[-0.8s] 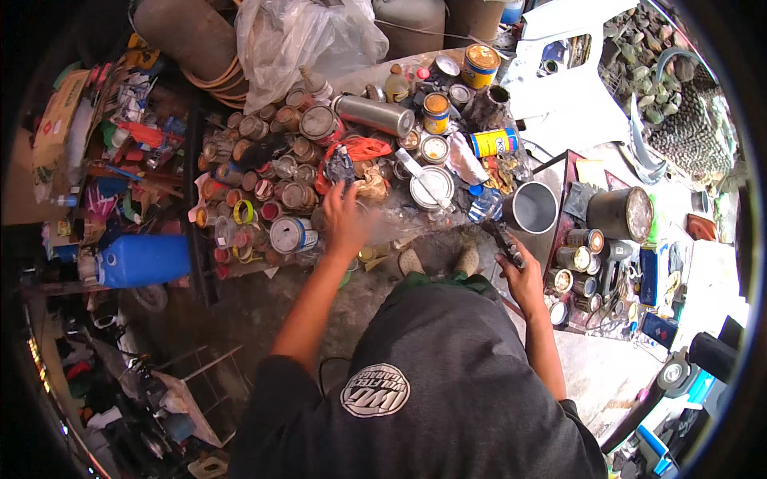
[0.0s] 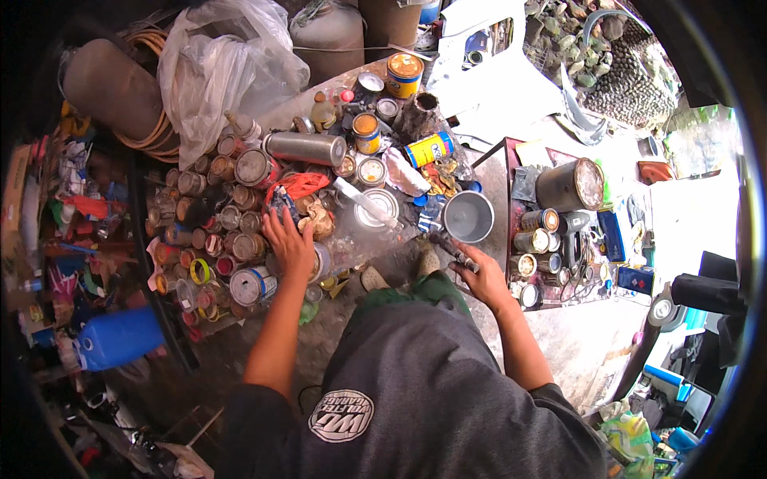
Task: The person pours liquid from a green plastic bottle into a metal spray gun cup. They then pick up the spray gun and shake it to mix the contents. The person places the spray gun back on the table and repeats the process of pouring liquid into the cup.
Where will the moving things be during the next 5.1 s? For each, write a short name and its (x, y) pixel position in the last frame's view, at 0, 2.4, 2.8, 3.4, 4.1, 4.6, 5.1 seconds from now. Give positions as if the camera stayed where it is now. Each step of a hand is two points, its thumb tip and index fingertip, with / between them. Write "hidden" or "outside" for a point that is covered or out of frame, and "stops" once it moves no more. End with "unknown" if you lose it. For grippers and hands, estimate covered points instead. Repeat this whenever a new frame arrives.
metal spray gun with cup: (460, 229) (479, 94) (479, 96) (443, 67) (451, 57) (450, 55) (449, 62)
right hand: (451, 272)/(453, 246) (469, 143)/(464, 112) (473, 145)/(473, 127) (446, 104)/(453, 103) (447, 90)/(462, 96) (446, 87)/(462, 94) (443, 91)/(452, 96)

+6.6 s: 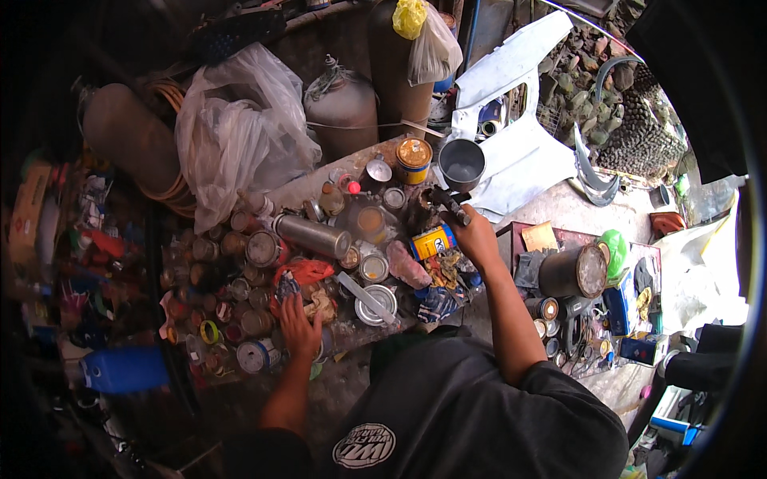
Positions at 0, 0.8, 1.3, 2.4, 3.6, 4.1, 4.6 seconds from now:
metal spray gun with cup: (457, 180) (457, 173) (451, 161) (461, 149) (454, 155) (459, 178) (461, 158)
right hand: (443, 216)/(457, 214) (442, 209)/(458, 207) (437, 190)/(460, 194) (461, 178)/(467, 185) (448, 185)/(467, 198) (460, 212)/(476, 201) (456, 190)/(474, 206)

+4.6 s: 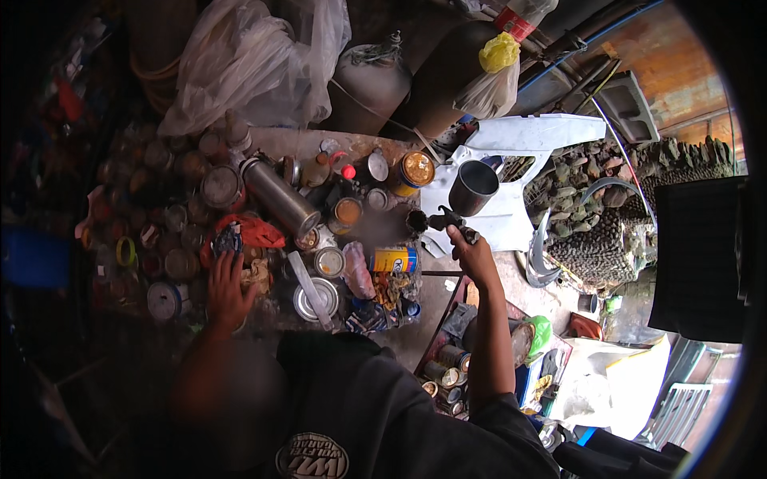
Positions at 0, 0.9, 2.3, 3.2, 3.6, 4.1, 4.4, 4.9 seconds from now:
metal spray gun with cup: (467, 201) (475, 190) (468, 189) (452, 190) (452, 190) (455, 196) (447, 201) (444, 227)
right hand: (448, 228)/(454, 249) (457, 216)/(464, 236) (453, 217)/(462, 241) (438, 215)/(452, 236) (438, 216)/(454, 236) (442, 225)/(450, 238) (434, 234)/(446, 240) (428, 256)/(444, 249)

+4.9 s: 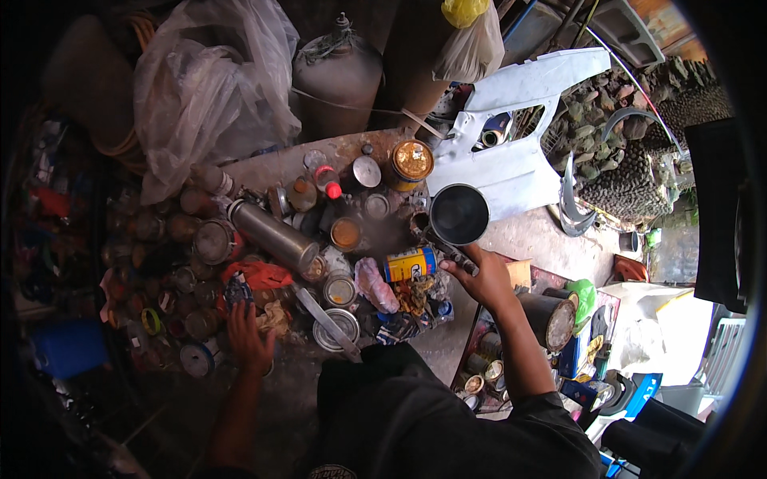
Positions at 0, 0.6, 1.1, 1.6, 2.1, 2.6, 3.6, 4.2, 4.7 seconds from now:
metal spray gun with cup: (454, 226) (463, 201) (463, 181) (469, 177) (475, 180) (475, 181) (472, 181) (470, 182) (465, 188)
right hand: (441, 265)/(459, 250) (447, 243)/(462, 243) (450, 216)/(470, 233) (455, 217)/(477, 235) (464, 222)/(484, 242) (461, 223)/(484, 241) (460, 224)/(483, 243) (459, 224)/(481, 241) (454, 228)/(477, 244)

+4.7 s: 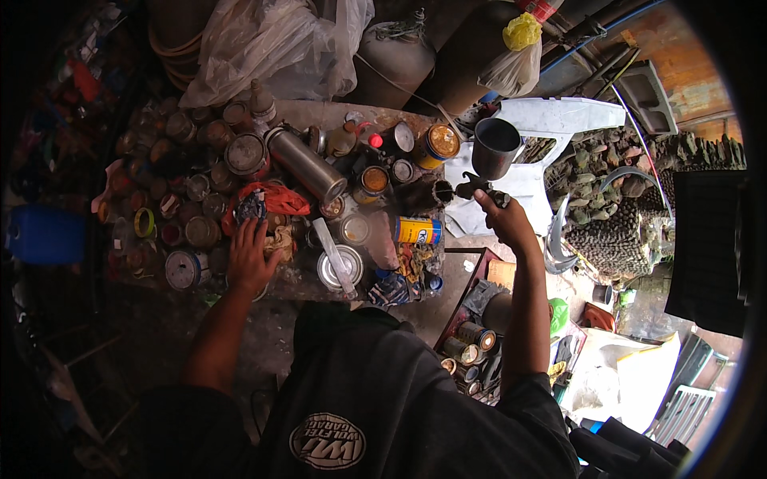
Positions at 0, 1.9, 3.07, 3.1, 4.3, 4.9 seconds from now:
left hand: (277, 252)/(263, 222) (277, 252)/(263, 222) (275, 253)/(262, 223) (276, 253)/(262, 223) (267, 253)/(252, 221) (248, 237)/(239, 209)
right hand: (475, 192)/(488, 213) (473, 195)/(486, 216) (470, 204)/(478, 211) (469, 207)/(479, 212) (465, 198)/(461, 205) (451, 174)/(452, 193)

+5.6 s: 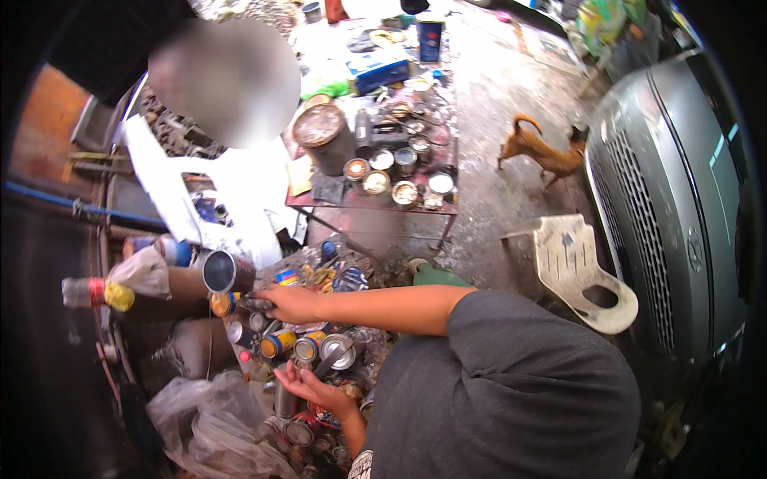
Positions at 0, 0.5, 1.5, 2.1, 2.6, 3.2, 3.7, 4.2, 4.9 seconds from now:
metal spray gun with cup: (235, 281) (416, 221) (479, 68) (452, 44) (446, 37) (451, 38) (454, 41) (462, 55) (457, 51)
blue rectangular thinner can with open silver top: (429, 38) (429, 38) (429, 38) (429, 38) (425, 36) (430, 43) (434, 46) (441, 52) (432, 46)
left hand: (300, 373)/(275, 370) (435, 244)/(424, 229) (471, 72)/(472, 82) (458, 49)/(436, 58) (457, 44)/(443, 53) (457, 42)/(450, 49) (460, 46)/(455, 51) (470, 61)/(463, 67) (466, 56)/(455, 64)
right hand: (270, 316)/(252, 296) (449, 253)/(429, 227) (551, 117)/(548, 105) (469, 29)/(447, 12) (441, 20)/(412, 18) (448, 26)/(419, 21) (451, 29)/(424, 24) (452, 36)/(430, 34) (449, 31)/(421, 25)

